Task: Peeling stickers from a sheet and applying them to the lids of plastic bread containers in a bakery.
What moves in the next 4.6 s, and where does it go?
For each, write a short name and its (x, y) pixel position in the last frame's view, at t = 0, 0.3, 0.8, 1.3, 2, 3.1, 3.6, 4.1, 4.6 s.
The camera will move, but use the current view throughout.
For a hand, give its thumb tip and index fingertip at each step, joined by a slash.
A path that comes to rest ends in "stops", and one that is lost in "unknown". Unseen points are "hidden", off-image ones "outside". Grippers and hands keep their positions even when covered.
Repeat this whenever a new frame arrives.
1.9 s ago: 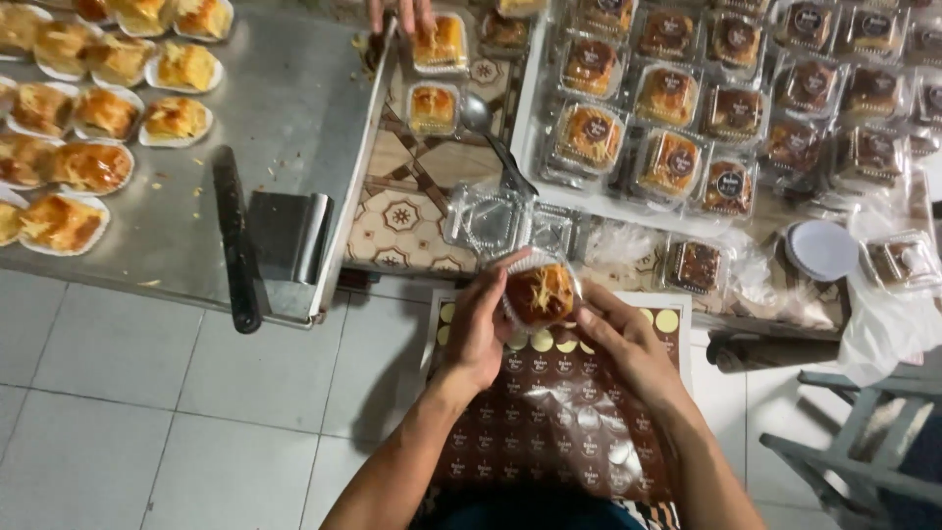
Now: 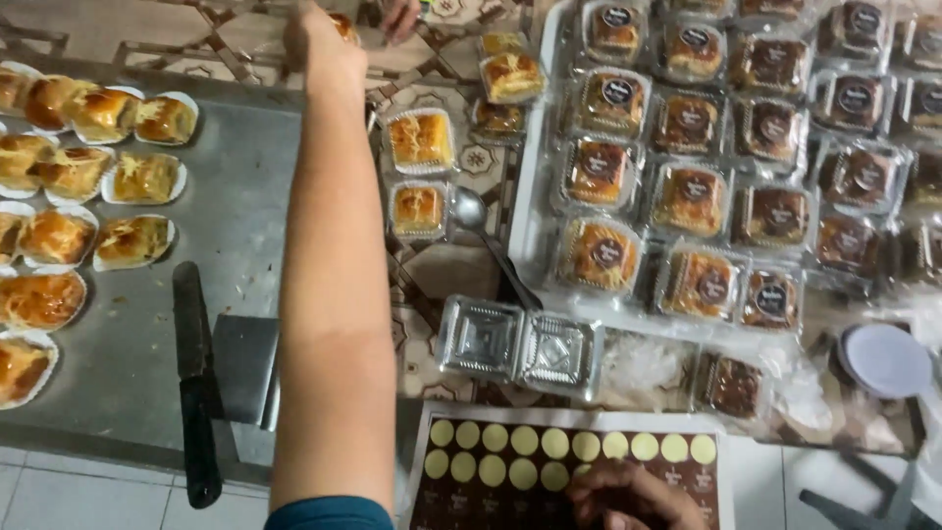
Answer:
browned pastry in a clear plastic box: (341, 29) outside stops
clear plastic clamshell box: hidden hidden hidden hidden (506, 340) (493, 336) (495, 335) (556, 381) (552, 376)
stack of open clear clamshell boxes: (520, 346) (520, 346) (520, 346) (520, 346) (504, 342) (492, 338) (494, 337) (506, 373) (506, 373)
left hand: (302, 4)/(313, 17) (427, 86)/(436, 71) (571, 405)/(571, 384) (562, 392)/(565, 386) (562, 397)/(547, 387) (546, 361)/(544, 361) (554, 358)/(548, 364) (567, 387)/(567, 376) (562, 390)/(557, 365)
right hand: (604, 515)/(578, 488) (631, 472)/(612, 451) (643, 461)/(625, 429) (637, 470)/(619, 433) (590, 392)/(584, 356) (570, 377)/(568, 359) (567, 370)/(558, 355) (558, 408)/(555, 380) (557, 413)/(564, 374)

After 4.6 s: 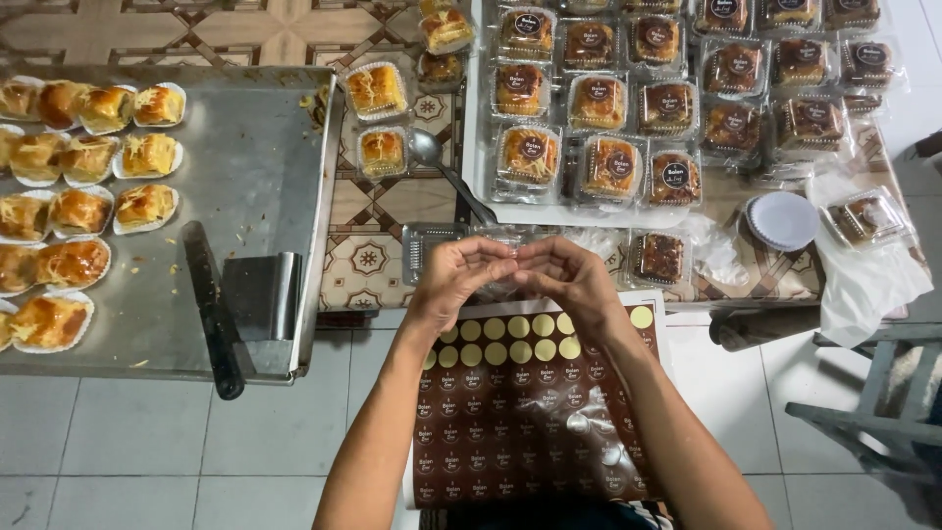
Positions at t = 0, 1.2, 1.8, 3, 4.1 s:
cheese-topped pastry in a paper cup: (146, 205) (146, 205) (146, 205) (146, 205) (172, 183)
clear plastic clamshell box: (508, 258) (479, 259) (455, 271) (473, 282) (499, 308)
left hand: (517, 265)/(513, 251) (419, 237)/(426, 247) (446, 288)/(452, 285) (170, 227)/(126, 214) (192, 208)/(144, 192)
right hand: (515, 284)/(518, 257) (519, 264)/(509, 258) (502, 278)/(484, 233) (503, 278)/(481, 281) (517, 297)/(505, 283)

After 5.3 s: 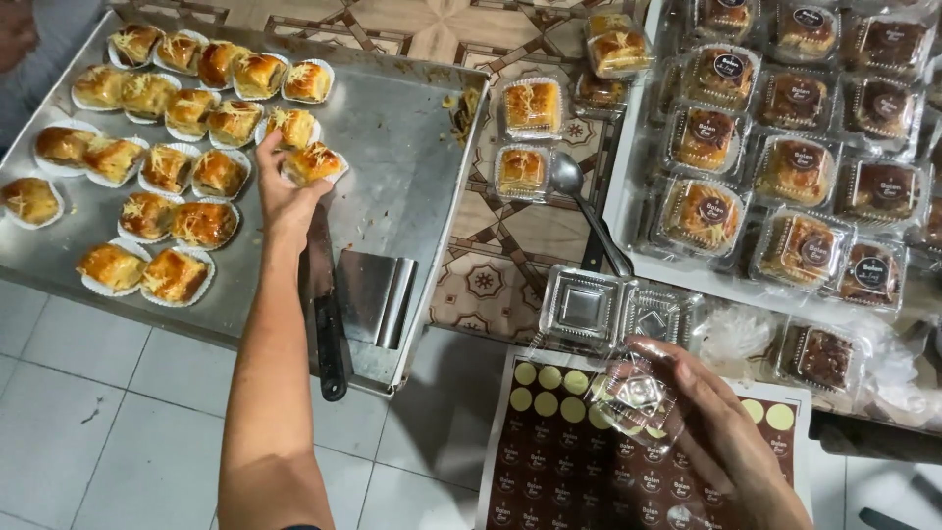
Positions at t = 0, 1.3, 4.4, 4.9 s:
cheese-topped pastry in a paper cup: (313, 163) (686, 427) hidden (507, 30)
clear plastic clamshell box: (626, 392) (672, 419) hidden (500, 42)
left hand: (327, 187)/(280, 134) (671, 473)/(706, 360) outside (654, 368)/(658, 353)
right hand: (679, 364)/(636, 340) (763, 391)/(669, 372) (665, 461)/(628, 448) (707, 396)/(702, 355)

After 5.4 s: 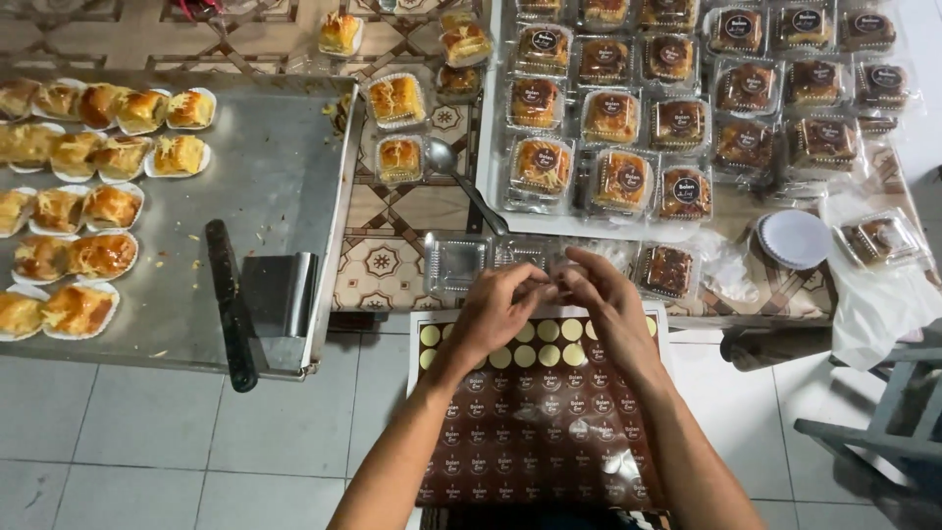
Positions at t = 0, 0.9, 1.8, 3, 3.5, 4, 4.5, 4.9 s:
clear plastic clamshell box: (492, 265) (497, 268) (498, 271) (483, 282) (477, 274) (513, 294) (517, 298) (500, 278)
stack of open clear clamshell boxes: (489, 264) (493, 265) (496, 268) (481, 281) (485, 272) stops
left hand: (545, 294)/(550, 288) (552, 283)/(546, 274) (509, 265)/(514, 282) (463, 270)/(466, 285) (439, 282)/(444, 294) (516, 318)/(520, 301) (522, 321)/(523, 304) (459, 300)/(466, 305)
right hand: (564, 277)/(562, 252) (580, 262)/(549, 259) (544, 283)/(539, 263) (508, 309)/(489, 277) (517, 293)/(513, 274) (513, 345)/(529, 304) (528, 330)/(536, 300) (539, 295)/(540, 299)

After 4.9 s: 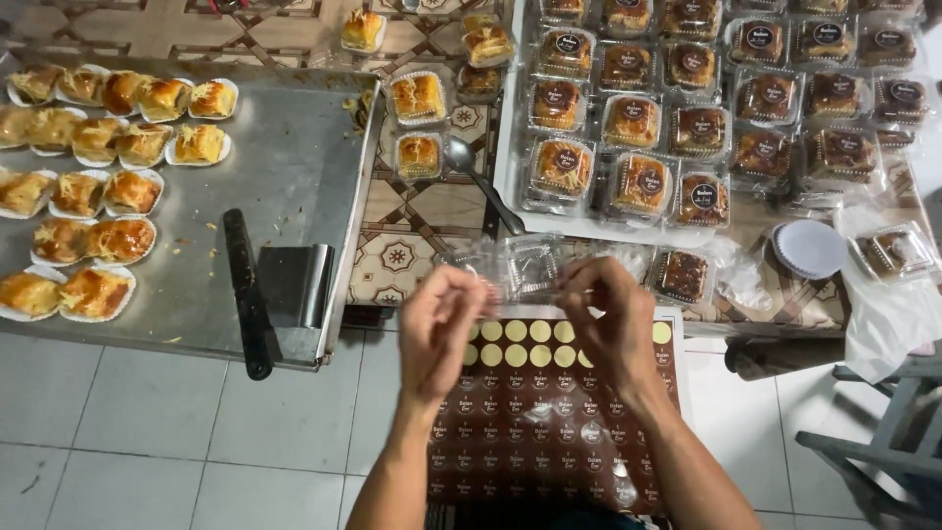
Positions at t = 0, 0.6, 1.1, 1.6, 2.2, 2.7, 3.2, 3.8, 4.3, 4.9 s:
cheese-topped pastry in a paper cup: (199, 143) (199, 143) (199, 143) (199, 143) (208, 141) (223, 135) (495, 278) (561, 290) (560, 323) (491, 266)
clear plastic clamshell box: (523, 274) (483, 277) (471, 281) (506, 288) (504, 289) (502, 271) (531, 285) (562, 291) (555, 323) (459, 284)
left hand: (484, 292)/(490, 298) (400, 295)/(410, 297) (466, 316)/(468, 290) (233, 178)/(154, 145) (233, 157)/(158, 121) (236, 146)/(168, 114) (504, 302)/(468, 237) (556, 327)/(514, 280) (504, 360)/(516, 288) (386, 239)/(455, 226)
right hand: (561, 291)/(563, 296) (567, 276)/(579, 254) (515, 287)/(495, 248) (545, 280)/(525, 254) (547, 285)/(525, 268) (547, 260)/(518, 255) (571, 270)/(526, 257) (621, 277)/(565, 262) (620, 287)/(555, 286) (592, 262)/(539, 240)

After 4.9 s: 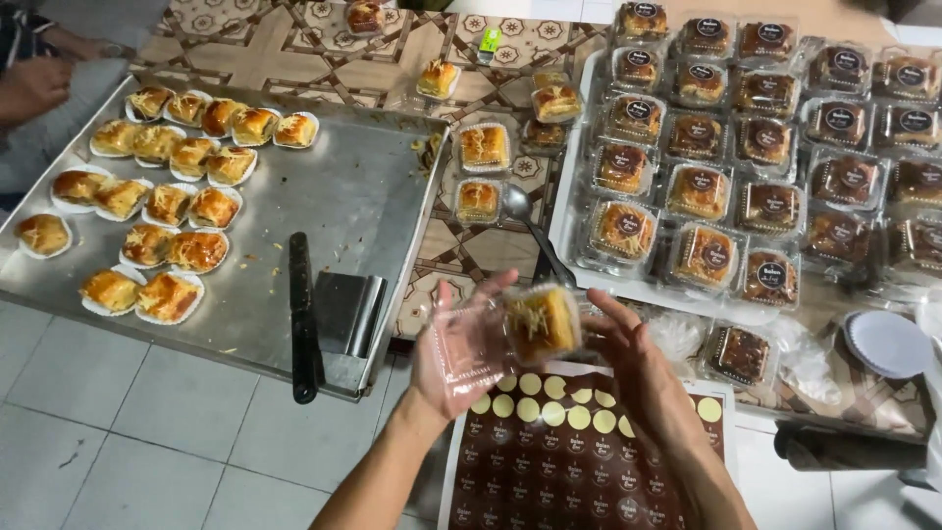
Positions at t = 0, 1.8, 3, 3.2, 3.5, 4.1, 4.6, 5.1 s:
cheese-topped pastry in a paper cup: (542, 322) hidden (390, 72) stops
clear plastic clamshell box: (508, 336) hidden (386, 81) stops
clear plastic clamshell box: hidden (557, 308) (546, 317) (552, 318) (544, 298) (564, 330) (571, 355) (575, 343)
right hand: (648, 335)/(590, 298) (639, 351)/(622, 337) (615, 358)/(616, 333) (600, 352)/(585, 348) (559, 344)/(561, 343) (577, 355)/(572, 307) (592, 356)/(578, 321) (607, 340)/(590, 314)

